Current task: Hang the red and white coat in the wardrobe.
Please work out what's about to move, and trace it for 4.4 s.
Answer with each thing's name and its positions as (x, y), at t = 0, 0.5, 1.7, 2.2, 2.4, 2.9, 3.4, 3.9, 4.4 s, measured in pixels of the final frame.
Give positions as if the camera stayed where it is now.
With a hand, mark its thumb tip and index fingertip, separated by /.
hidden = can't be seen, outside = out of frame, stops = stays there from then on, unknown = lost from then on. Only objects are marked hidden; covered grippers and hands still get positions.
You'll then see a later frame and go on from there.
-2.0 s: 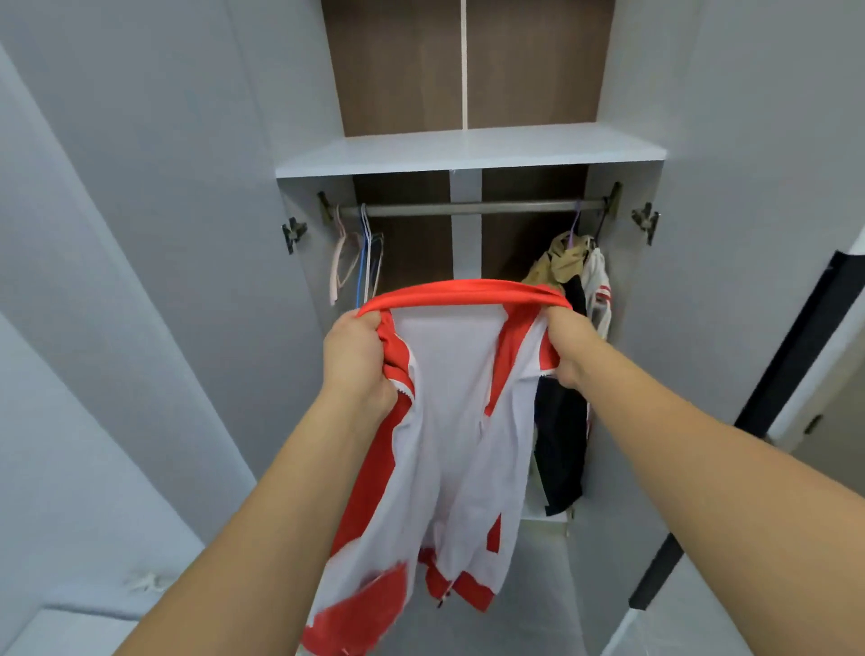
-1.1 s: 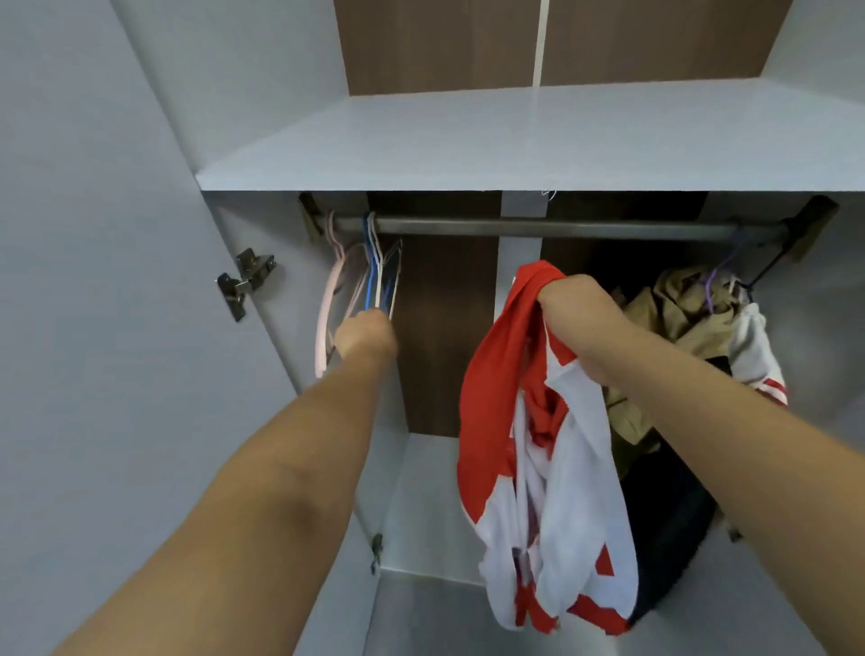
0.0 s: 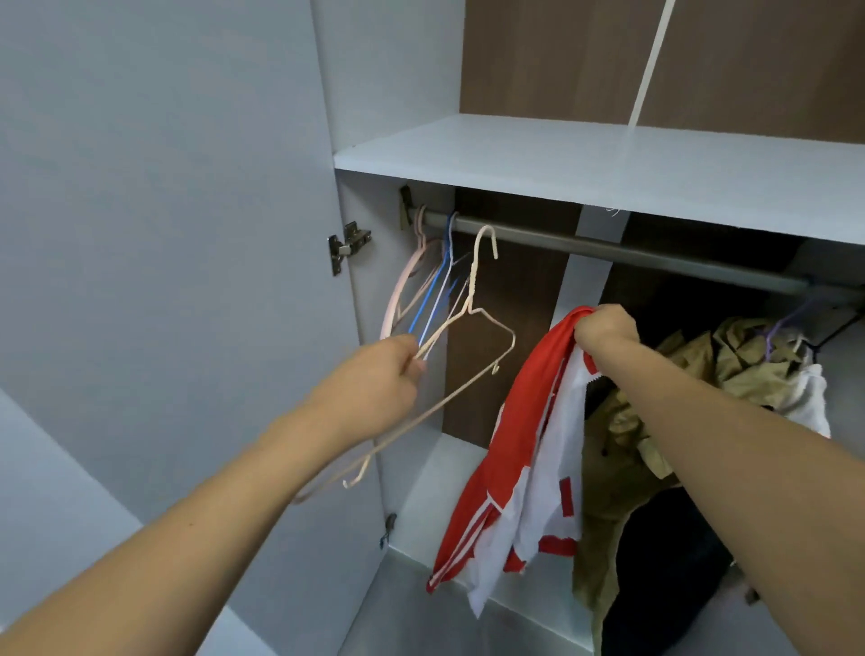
red and white coat: (527, 460) (562, 503) (563, 550) (656, 554) (683, 567) (684, 571) (593, 582) (591, 551) (588, 495)
cream clothes hanger: (439, 365) (491, 465) (546, 352) (596, 340) (610, 339) (648, 362) (629, 441) (641, 360) (638, 274)
left hand: (417, 358)/(403, 377) (454, 468)/(431, 514) (382, 411)/(336, 371) (541, 469)/(526, 459) (582, 486)/(573, 476) (610, 491)/(604, 482) (446, 468)/(443, 456) (551, 314)/(550, 312) (536, 290)/(530, 295)
right hand: (593, 323)/(588, 326) (594, 337)/(594, 334) (559, 280)/(593, 337) (672, 265)/(675, 315) (702, 264)/(706, 314) (754, 293)/(770, 356) (707, 389)/(712, 429) (596, 372)/(628, 380) (602, 305)/(620, 330)

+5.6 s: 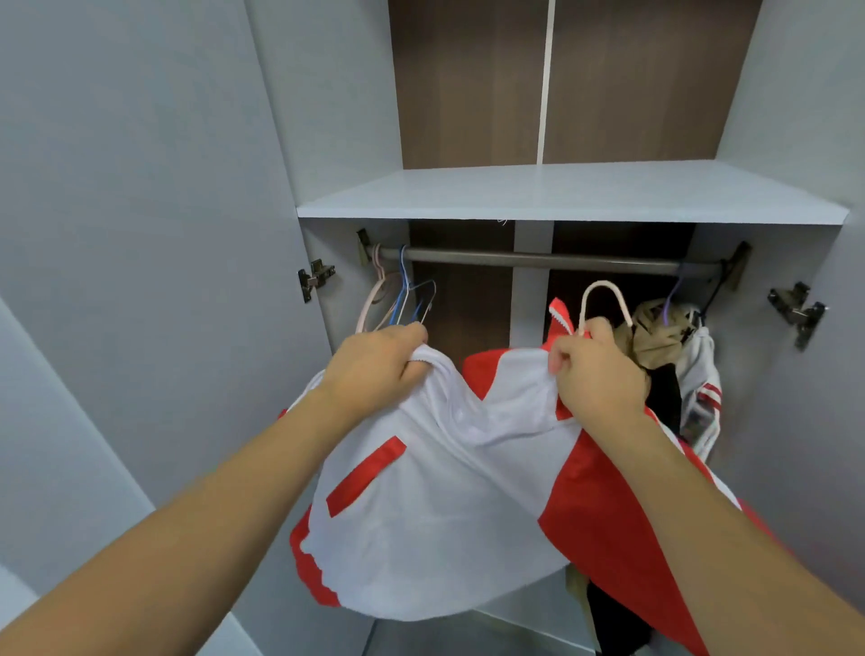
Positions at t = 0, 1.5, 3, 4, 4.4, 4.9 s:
red and white coat: (493, 480) (496, 507) (508, 533) (511, 549) (503, 544) (530, 559)
cream clothes hanger: (588, 318) (525, 398) (576, 434) (585, 458) (562, 466) (591, 452)
left hand: (419, 353)/(413, 353) (472, 396)/(484, 391) (464, 434)/(469, 432) (510, 440)/(507, 441) (496, 428)/(494, 413) (522, 445)/(527, 440)
right hand: (571, 354)/(564, 355) (479, 441)/(473, 426) (530, 457)/(531, 476) (537, 466)/(541, 474) (504, 486)/(519, 474) (525, 480)/(536, 439)

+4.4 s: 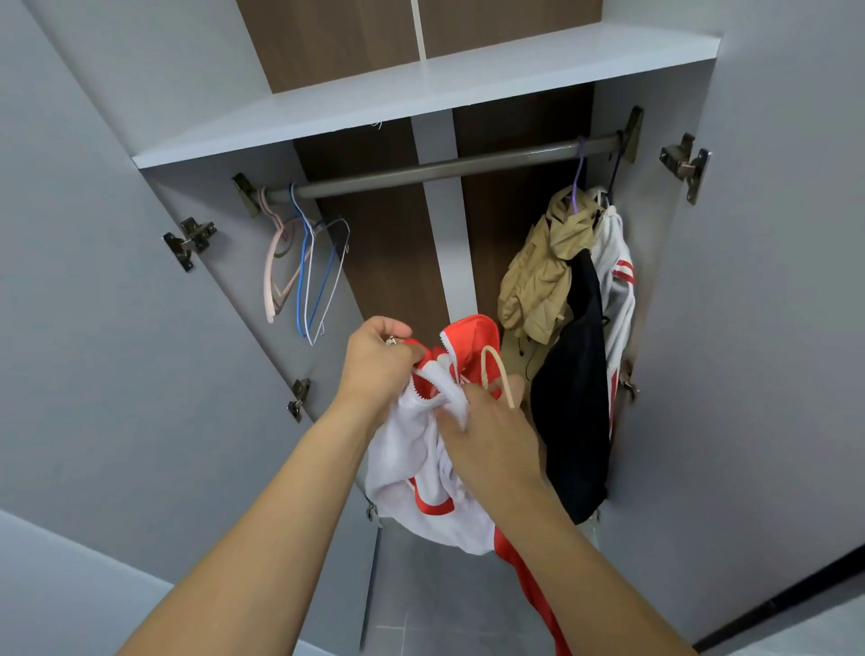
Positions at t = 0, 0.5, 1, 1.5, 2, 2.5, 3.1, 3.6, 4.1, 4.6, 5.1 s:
red and white coat: (446, 460) (469, 467) (464, 463) (468, 476) (471, 487) (467, 498) (484, 491) (481, 490) (497, 495) stops
cream clothes hanger: (489, 372) (512, 351) (498, 355) (513, 353) (503, 352) (473, 375) (480, 375) (491, 367) (500, 361) stops
left hand: (418, 353)/(413, 338) (440, 361)/(440, 355) (433, 353)/(422, 346) (431, 372)/(395, 382) (423, 359)/(420, 381) (413, 365)/(431, 358) (437, 388)/(449, 367) (420, 379)/(429, 392) (439, 368)/(441, 362) (453, 367)/(458, 371) (457, 379)/(462, 382)
right hand: (435, 407)/(451, 391) (453, 395)/(458, 353) (446, 387)/(455, 395) (485, 386)/(466, 387) (461, 384)/(457, 401) (443, 399)/(446, 426) (451, 402)/(455, 421) (463, 391)/(465, 402) (471, 387)/(469, 404) (469, 385)/(475, 417) (467, 386)/(466, 410)

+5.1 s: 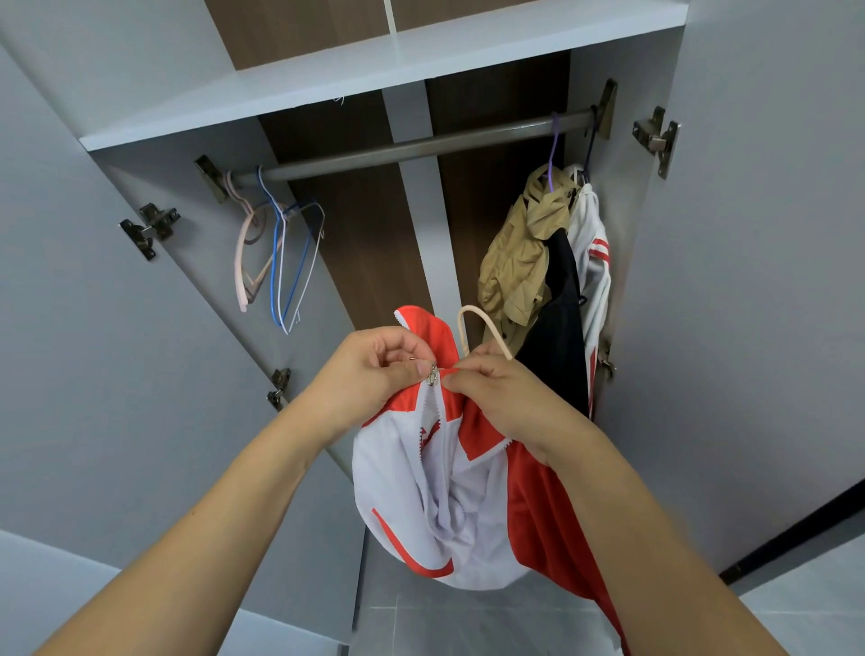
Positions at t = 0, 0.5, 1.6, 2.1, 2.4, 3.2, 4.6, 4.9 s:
red and white coat: (466, 480) (466, 450) (449, 436) (443, 436) (442, 436) (462, 435) (468, 430) (480, 445)
cream clothes hanger: (465, 338) (484, 316) (504, 336) (476, 333) (476, 332) (483, 286) (473, 279) (457, 302)
left hand: (427, 362)/(432, 365) (421, 366)/(420, 374) (381, 326)/(398, 340) (379, 330)/(401, 349) (380, 334)/(400, 362) (445, 357)/(426, 364) (434, 353)/(417, 373) (428, 359)/(416, 374)
right hand: (437, 369)/(437, 393) (450, 340)/(443, 349) (458, 363)/(449, 370) (421, 375)/(426, 379) (438, 366)/(435, 378) (454, 320)/(445, 331) (447, 314)/(449, 333) (437, 352)/(452, 366)

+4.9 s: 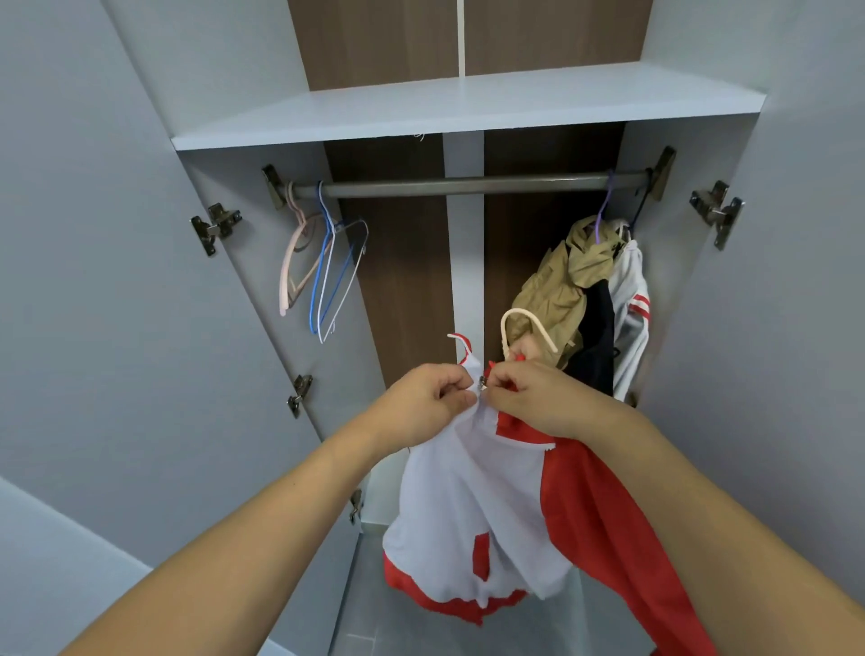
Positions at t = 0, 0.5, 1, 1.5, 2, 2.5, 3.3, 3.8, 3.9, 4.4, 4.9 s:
red and white coat: (514, 487) (491, 481) (476, 484) (465, 496) (465, 447) (491, 409) (457, 466) (435, 482) (434, 482) (440, 462) (471, 461)
cream clothes hanger: (507, 341) (506, 331) (513, 338) (518, 332) (487, 307) (546, 252) (504, 305) (456, 331) (452, 330) (479, 298) (479, 293)
left hand: (471, 393)/(457, 406) (453, 399)/(448, 417) (415, 372)/(421, 386) (415, 427)/(420, 438) (388, 319)/(384, 341) (470, 406)/(456, 380) (394, 346)/(389, 362) (386, 359)/(384, 373) (385, 357)/(380, 375) (385, 405)/(365, 412) (420, 419)/(406, 437)
right hand: (480, 387)/(494, 403) (479, 369)/(484, 397) (487, 356)/(462, 369) (509, 344)/(491, 325) (482, 322)/(460, 309) (528, 279)/(517, 250) (443, 362)/(453, 362) (399, 378)/(403, 386) (402, 373)/(404, 387) (441, 336)/(434, 354) (445, 319)/(451, 347)

